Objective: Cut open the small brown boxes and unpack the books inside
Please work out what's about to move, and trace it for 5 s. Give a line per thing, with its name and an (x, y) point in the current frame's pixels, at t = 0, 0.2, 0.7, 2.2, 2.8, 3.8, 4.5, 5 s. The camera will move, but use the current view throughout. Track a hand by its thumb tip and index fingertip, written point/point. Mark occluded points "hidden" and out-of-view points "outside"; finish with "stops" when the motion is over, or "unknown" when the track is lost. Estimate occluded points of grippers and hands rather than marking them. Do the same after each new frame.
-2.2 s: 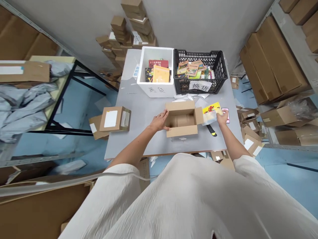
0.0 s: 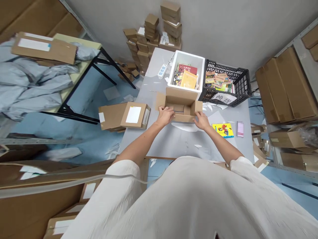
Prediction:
yellow children's book: (223, 130) (223, 130) (223, 130) (220, 129) (217, 129) (216, 127) (208, 127) (208, 127)
white translucent wrapping sheet: (217, 121) (217, 121) (217, 121) (217, 127) (216, 130) (216, 133) (205, 133) (204, 134)
left hand: (174, 115)/(175, 117) (171, 115)/(174, 116) (187, 116)/(190, 114) (212, 141)/(212, 135) (209, 137)/(210, 135) (209, 137)/(210, 139) (195, 129)/(195, 126) (199, 139)/(197, 131)
right hand: (194, 120)/(194, 113) (191, 122)/(190, 115) (199, 122)/(196, 115) (226, 134)/(226, 130) (220, 136)/(218, 131) (215, 137)/(217, 129) (210, 135)/(210, 130) (208, 129)/(210, 128)

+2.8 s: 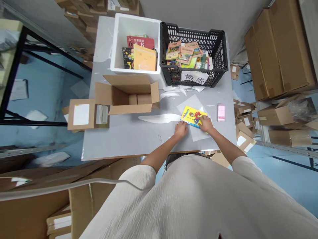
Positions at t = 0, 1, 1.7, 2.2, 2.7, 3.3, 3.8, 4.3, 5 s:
yellow children's book: (194, 118) (193, 115) (183, 116) (184, 116) (190, 115) (186, 118) (191, 114) stops
white translucent wrapping sheet: (194, 118) (194, 121) (182, 123) (182, 124) (174, 121) (184, 129) (178, 123) (171, 121) (171, 116)
left hand: (186, 128)/(188, 125) (186, 127)/(189, 128) (169, 120)/(169, 117) (176, 130)/(174, 121) (164, 126)/(166, 124) (179, 131)/(179, 122) (172, 126)/(175, 123) (161, 124)/(163, 122) (168, 121)/(171, 118)
right hand: (198, 124)/(198, 119) (194, 126)/(196, 116) (188, 125)/(188, 119) (185, 118)/(189, 117) (196, 114)/(197, 114) (189, 117)/(192, 117) (194, 114)/(197, 113) unknown

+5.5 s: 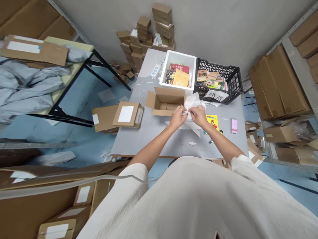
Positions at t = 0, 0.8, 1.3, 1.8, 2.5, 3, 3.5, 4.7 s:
white translucent wrapping sheet: (192, 106) (173, 104) stops
left hand: (185, 113)/(187, 112) (169, 107)/(170, 106) (174, 112)/(176, 112) (188, 110)/(192, 106) (204, 132)/(207, 128) (205, 136)/(205, 132) (203, 137)/(203, 132) (203, 140)/(203, 133)
right hand: (190, 112)/(187, 112) (174, 114)/(171, 107) (177, 111)/(176, 108) (195, 112)/(193, 110) (215, 128)/(213, 126) (213, 128)/(212, 124) (210, 126)/(211, 123) (210, 126)/(212, 125)

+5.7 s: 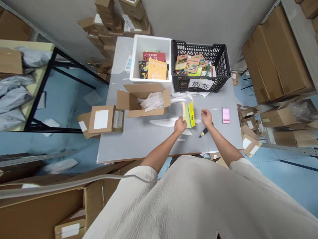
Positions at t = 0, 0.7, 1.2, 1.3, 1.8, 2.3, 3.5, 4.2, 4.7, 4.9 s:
yellow children's book: (189, 114) (196, 116) (186, 112) (189, 113) (192, 117) (192, 111) (146, 67) stops
left hand: (185, 121)/(185, 120) (186, 119)/(187, 116) (192, 114)/(190, 113) (189, 115)/(188, 114) (186, 116)/(186, 114) (186, 121)/(184, 120) (148, 94)/(143, 85) (128, 107)/(120, 98) (134, 120)/(134, 107) (134, 114)/(130, 104)
right hand: (202, 114)/(200, 111) (200, 118)/(201, 117) (190, 123)/(188, 119) (190, 123)/(188, 121) (196, 119)/(198, 120) (197, 112)/(199, 114) (160, 91)/(164, 87) (171, 98)/(173, 92) (161, 98)/(163, 103) (161, 99)/(163, 103)

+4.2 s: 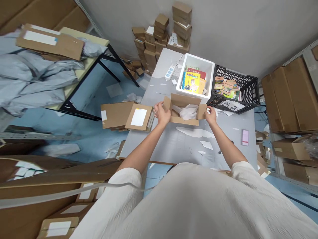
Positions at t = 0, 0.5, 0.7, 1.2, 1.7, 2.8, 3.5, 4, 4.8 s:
open brown cardboard box: (184, 110) (184, 111) (184, 109) (185, 112) (188, 113) (82, 136) hidden hidden hidden
white translucent wrapping sheet: (187, 112) (185, 113) (184, 112) (187, 111) (190, 112) (76, 133) hidden hidden hidden
small sealed brown box with white label: (140, 118) (140, 118) (140, 118) (140, 118) (140, 118) (140, 118) (145, 117) (147, 117) (169, 120)
left hand: (168, 112)/(164, 102) (169, 124)/(172, 112) (172, 119)/(169, 109) (172, 116)/(172, 116) (173, 120)/(174, 118) (69, 159)/(57, 152) (100, 147)/(95, 137) (136, 131)/(135, 121) (156, 132)/(157, 130)
right hand: (205, 111)/(206, 106) (199, 111)/(197, 115) (199, 111)/(196, 114) (197, 119)/(197, 116) (203, 119)/(203, 114) (120, 127)/(118, 117) (132, 126)/(131, 121) (149, 131)/(149, 125) (170, 134)/(172, 129)

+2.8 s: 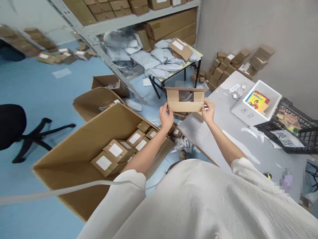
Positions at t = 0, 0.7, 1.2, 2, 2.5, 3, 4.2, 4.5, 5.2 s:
small sealed brown box with white label: (200, 115) (205, 110) (204, 111) (219, 121) (236, 136) (238, 142) (236, 144) (242, 144) (239, 146)
left hand: (170, 109)/(168, 102) (175, 113)/(176, 105) (195, 116)/(197, 109) (209, 123)/(211, 122) (226, 137)/(229, 138) (231, 142)/(232, 142) (236, 139)/(235, 130) (241, 138)/(239, 134) (238, 141)/(237, 135)
right hand: (202, 106)/(202, 100) (199, 110)/(198, 107) (204, 120)/(205, 116) (221, 130)/(222, 127) (241, 147)/(241, 145) (248, 153)/(246, 149) (250, 148)/(255, 145) (261, 150)/(261, 151) (255, 154)/(257, 149)

